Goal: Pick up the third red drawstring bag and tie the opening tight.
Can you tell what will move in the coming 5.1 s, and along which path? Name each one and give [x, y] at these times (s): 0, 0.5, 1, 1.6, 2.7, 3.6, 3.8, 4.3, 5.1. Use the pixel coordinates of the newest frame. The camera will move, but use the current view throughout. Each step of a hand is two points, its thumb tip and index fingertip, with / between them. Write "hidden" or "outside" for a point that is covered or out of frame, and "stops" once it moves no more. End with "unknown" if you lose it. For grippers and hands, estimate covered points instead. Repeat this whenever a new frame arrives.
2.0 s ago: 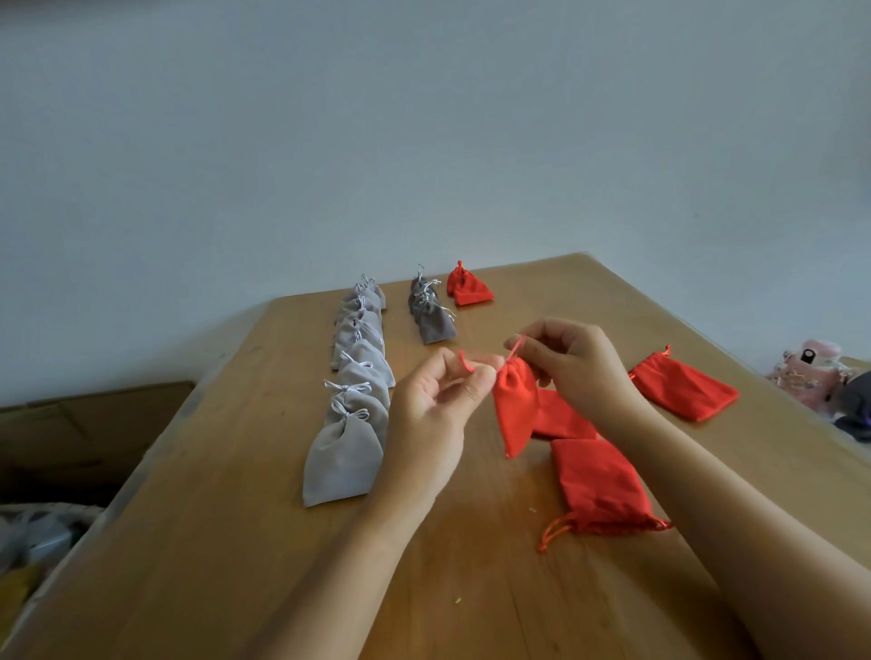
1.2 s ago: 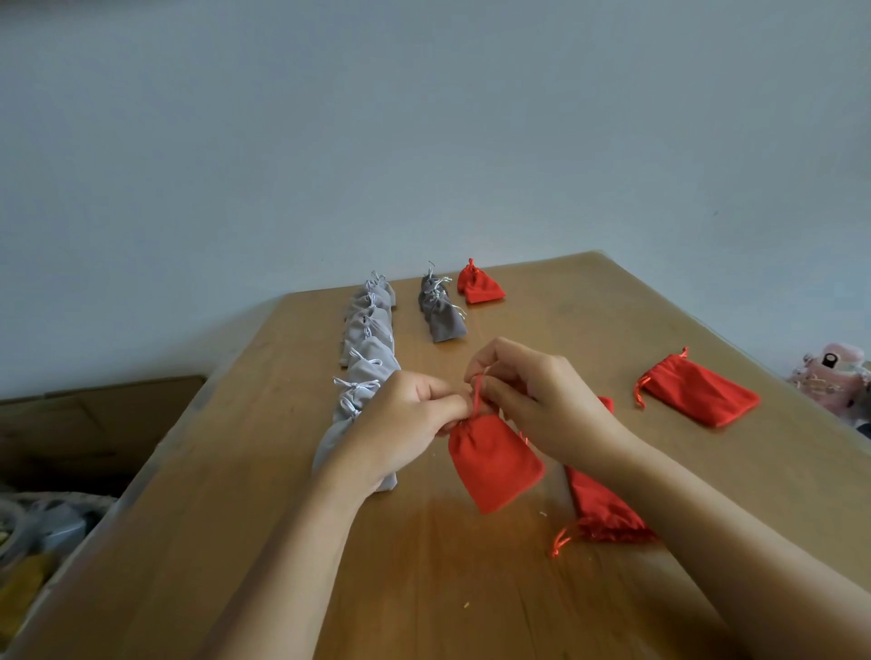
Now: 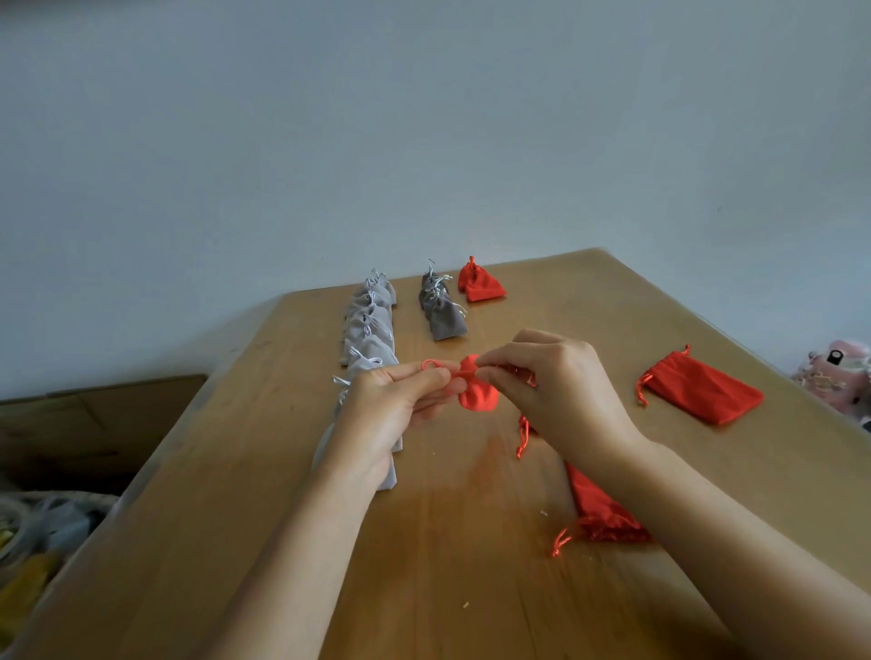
red drawstring bag: [478, 389] [476, 400] [516, 431] [527, 418] [503, 431] [514, 442] [534, 401] [504, 411] [547, 394]
left hand: [445, 372]/[462, 368] [464, 388]/[466, 373] [479, 382]/[481, 372] [484, 366]/[490, 349] [475, 378]/[475, 373] [482, 382]/[483, 365] [468, 368]/[473, 367] [479, 365]/[472, 366] [523, 379]/[508, 391]
right hand: [479, 371]/[472, 369] [471, 367]/[473, 365] [478, 397]/[474, 392] [491, 378]/[485, 379] [487, 377]/[469, 379] [489, 390]/[489, 392] [519, 368]/[520, 375] [495, 357]/[509, 363] [515, 343]/[524, 339]

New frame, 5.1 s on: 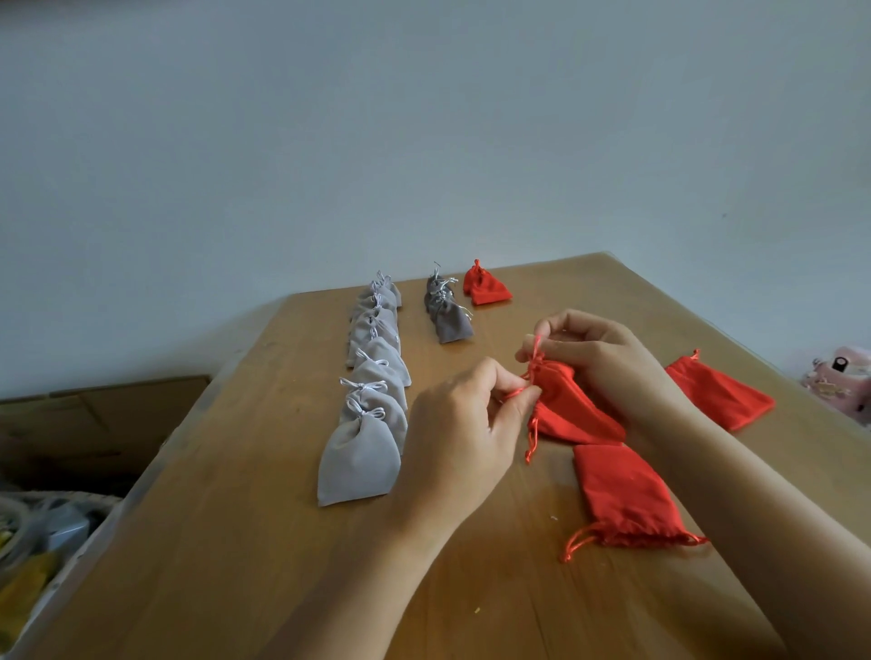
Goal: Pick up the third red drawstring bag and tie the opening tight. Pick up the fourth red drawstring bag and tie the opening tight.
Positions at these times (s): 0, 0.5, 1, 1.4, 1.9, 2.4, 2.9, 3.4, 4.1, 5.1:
red drawstring bag: [561, 397] [550, 394] [570, 387] [548, 393] [492, 290] stops
red drawstring bag: [591, 429] [591, 429] [591, 429] [591, 429] [609, 357] [596, 308] [603, 311] [595, 324] [485, 375] [441, 399]
left hand: [537, 382]/[521, 394] [548, 389]/[533, 400] [527, 394]/[522, 349] [519, 389]/[520, 387] [474, 286]/[480, 281] [471, 292]/[466, 292] [478, 285]/[474, 293] [502, 339]/[513, 364] [429, 344]/[445, 349] [417, 341]/[433, 338]
right hand: [526, 346]/[536, 342] [555, 330]/[537, 327] [552, 332]/[542, 334] [568, 347]/[557, 336] [551, 390]/[567, 374] [553, 344]/[559, 333] [557, 344]/[562, 329] [560, 337]/[558, 323] [475, 349]/[462, 376] [493, 399]/[470, 384]

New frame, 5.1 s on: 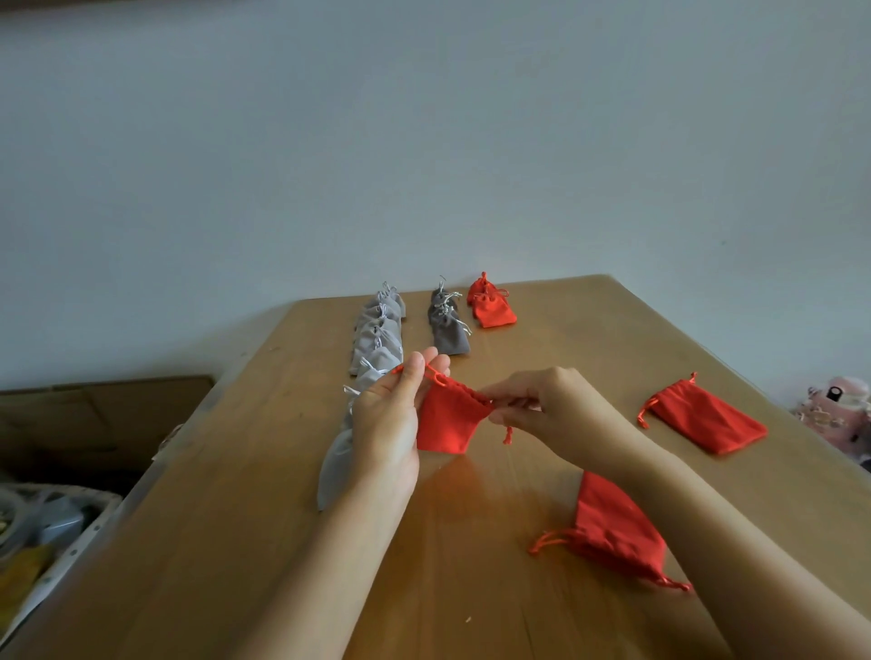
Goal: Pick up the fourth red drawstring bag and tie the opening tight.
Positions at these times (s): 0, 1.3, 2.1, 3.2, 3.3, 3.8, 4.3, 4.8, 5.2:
red drawstring bag: [448, 414] [500, 521] [502, 496] [476, 452] [471, 450] [482, 435] [475, 424] [501, 408] [496, 407]
left hand: [422, 354]/[437, 352] [475, 400]/[485, 422] [488, 393]/[499, 411] [481, 412]/[492, 401] [480, 414]/[492, 404] [468, 404]/[466, 388] [466, 376]/[450, 385] [482, 372]/[464, 390] [488, 384]/[483, 393]
right hand: [492, 413]/[470, 398] [497, 388]/[491, 400] [491, 379]/[486, 398] [473, 420]/[461, 412] [470, 423]/[461, 419] [484, 427]/[480, 420] [480, 366]/[462, 403] [512, 348]/[500, 358] [523, 346]/[522, 356]

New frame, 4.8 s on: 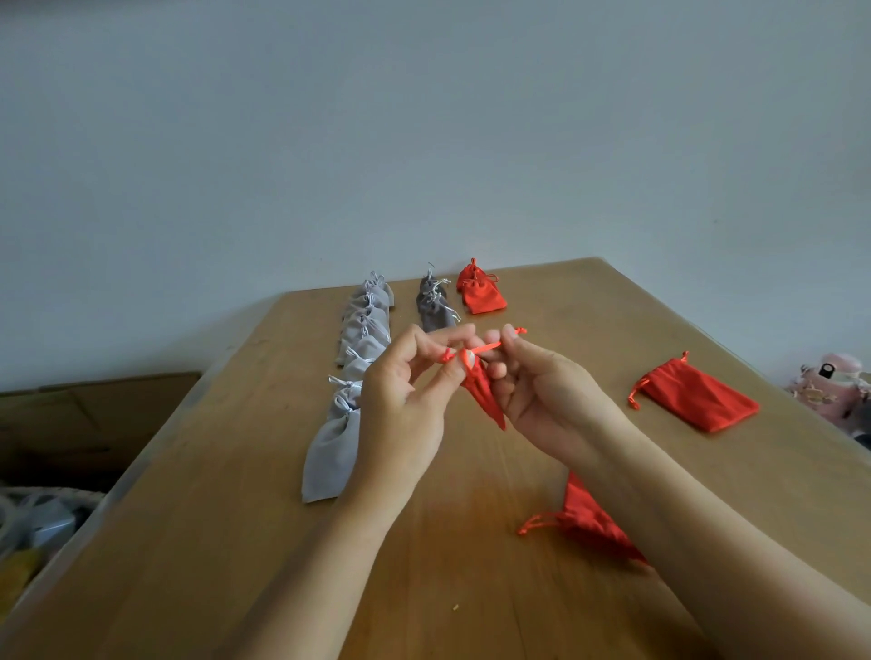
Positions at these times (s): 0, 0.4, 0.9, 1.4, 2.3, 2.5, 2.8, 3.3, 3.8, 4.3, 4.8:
red drawstring bag: [482, 389] [475, 388] [463, 335] [468, 401] [496, 424] [486, 414] [461, 414] [457, 381] [484, 381] [498, 399] [505, 414]
left hand: [466, 355]/[446, 373] [472, 368]/[467, 376] [448, 344]/[438, 361] [450, 359]/[445, 378] [454, 368]/[463, 393] [453, 370]/[460, 391] [455, 381]/[458, 391] [449, 388]/[439, 379] [465, 388]/[414, 386] [471, 369]/[437, 386] [472, 369]/[472, 363]
right hand: [497, 330]/[484, 340] [509, 327]/[508, 338] [503, 321]/[500, 347] [489, 340]/[482, 370] [454, 380]/[442, 362] [461, 375]/[454, 371] [467, 371]/[470, 374] [461, 370]/[462, 386] [463, 404]/[463, 381] [478, 398]/[487, 384] [481, 341]/[495, 381]

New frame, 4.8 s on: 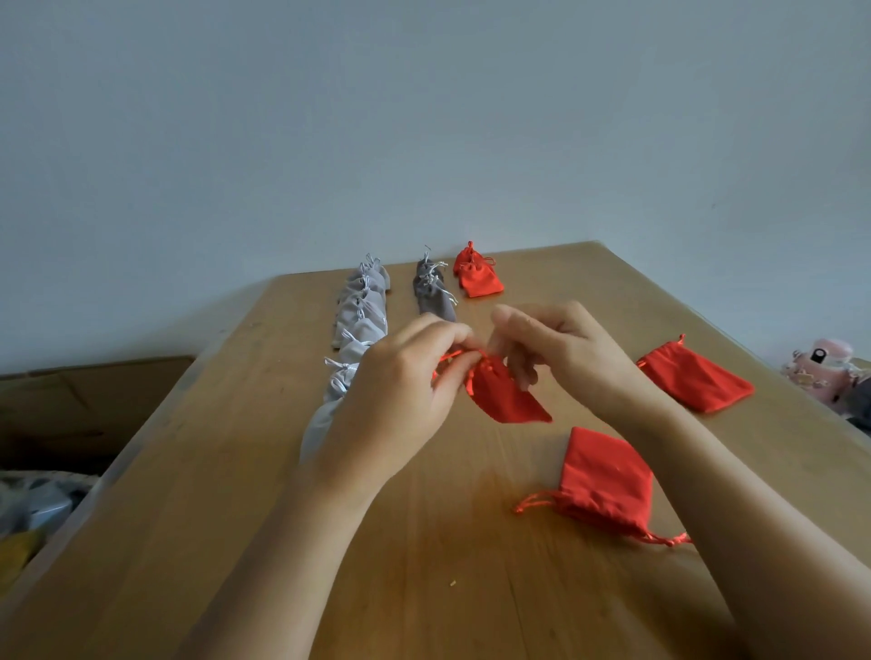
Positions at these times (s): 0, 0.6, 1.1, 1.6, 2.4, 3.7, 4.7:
red drawstring bag: [504, 393] [525, 435] [530, 427] [507, 396] [496, 373] [476, 416] [459, 458]
left hand: [470, 348]/[470, 343] [500, 350]/[493, 346] [504, 384]/[481, 390] [466, 341]/[474, 352] [480, 346]/[480, 359] [446, 346]/[450, 364] [434, 412]/[435, 409]
right hand: [479, 320]/[493, 361] [515, 370]/[502, 376] [524, 389]/[527, 389] [505, 350]/[487, 337] [506, 335]/[503, 336] [461, 375]/[457, 370] [436, 392]/[432, 389]

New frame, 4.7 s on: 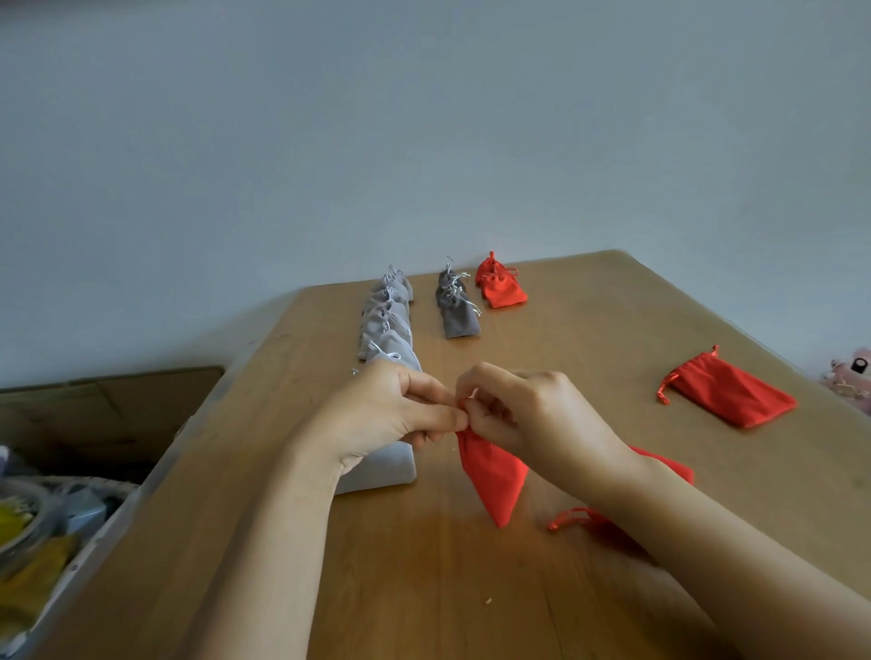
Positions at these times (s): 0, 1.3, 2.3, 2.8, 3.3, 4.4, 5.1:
red drawstring bag: [493, 472] [517, 344] [499, 334] [518, 391] [512, 388] [531, 393] [508, 339]
left hand: [466, 425]/[468, 423] [477, 382]/[477, 385] [467, 403]/[452, 398] [482, 398]/[467, 393] [478, 374]/[469, 376] [485, 372]/[489, 359] [467, 362]/[471, 360]
right hand: [469, 406]/[464, 403] [476, 390]/[489, 390] [462, 386]/[459, 389] [481, 395]/[486, 387] [476, 384]/[479, 370] [492, 390]/[494, 376] [512, 354]/[491, 345]

